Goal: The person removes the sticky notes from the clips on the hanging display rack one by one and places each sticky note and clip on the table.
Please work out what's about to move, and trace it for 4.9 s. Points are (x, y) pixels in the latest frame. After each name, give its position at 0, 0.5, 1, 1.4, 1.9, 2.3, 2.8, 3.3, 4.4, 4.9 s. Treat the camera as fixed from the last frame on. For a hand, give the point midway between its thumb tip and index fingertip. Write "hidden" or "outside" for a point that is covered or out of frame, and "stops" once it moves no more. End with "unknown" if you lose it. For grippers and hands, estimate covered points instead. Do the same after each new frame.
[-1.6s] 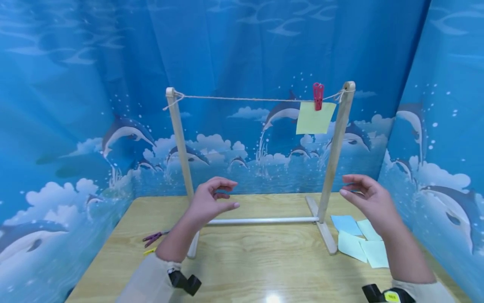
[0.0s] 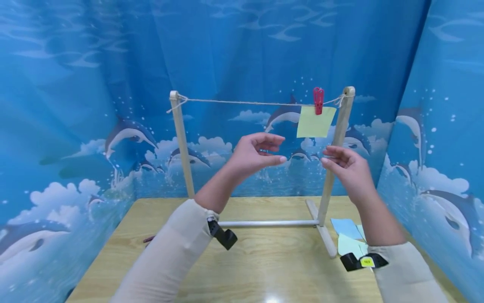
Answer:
red clothespin: (318, 100) (318, 100) (318, 100) (318, 100) (319, 100) (315, 104) (316, 102) (302, 107) (269, 134) (250, 151)
yellow sticky note: (315, 122) (315, 122) (315, 122) (316, 124) (317, 123) (317, 123) (318, 126) (320, 133) (322, 148) (329, 158)
left hand: (285, 147) (297, 125) (311, 104) (317, 101) (326, 100) (317, 103) (312, 96) (298, 103) (264, 131) (245, 149)
right hand: (324, 151) (324, 142) (322, 137) (322, 137) (322, 137) (324, 137) (327, 141) (330, 148) (334, 163) (341, 173)

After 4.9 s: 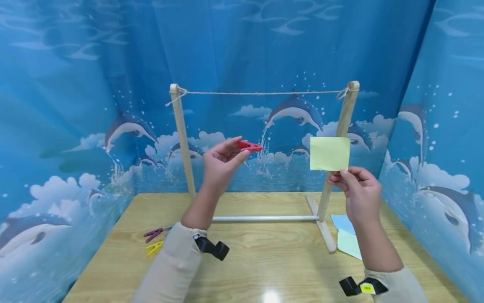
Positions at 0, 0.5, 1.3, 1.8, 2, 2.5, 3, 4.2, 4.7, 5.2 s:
red clothespin: (250, 146) (235, 162) (221, 181) (211, 191) (206, 194) (195, 202) (184, 208) (154, 230) (143, 239) (141, 243)
yellow sticky note: (330, 154) (330, 162) (334, 173) (341, 182) (344, 185) (352, 192) (360, 198) (386, 222) (398, 232) (396, 236)
left hand: (246, 144) (230, 160) (216, 179) (206, 189) (201, 192) (190, 199) (178, 207) (148, 231) (138, 239) (137, 247)
right hand: (342, 169) (342, 176) (347, 188) (353, 199) (356, 202) (364, 209) (373, 216) (400, 240) (411, 249) (410, 251)

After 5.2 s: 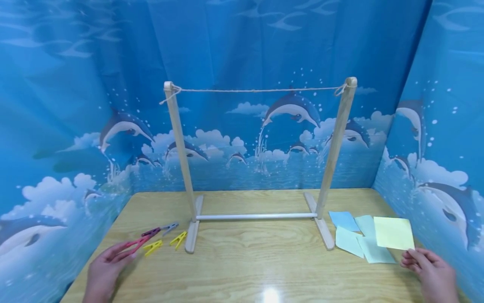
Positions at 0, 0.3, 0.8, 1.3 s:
red clothespin: (138, 243) (136, 244) (130, 252) (132, 253)
yellow sticky note: (394, 233) (395, 235) (398, 242) (400, 247)
left hand: (134, 247) (131, 250) (125, 256) (126, 256)
right hand: (408, 248) (407, 250) (415, 257) (421, 267)

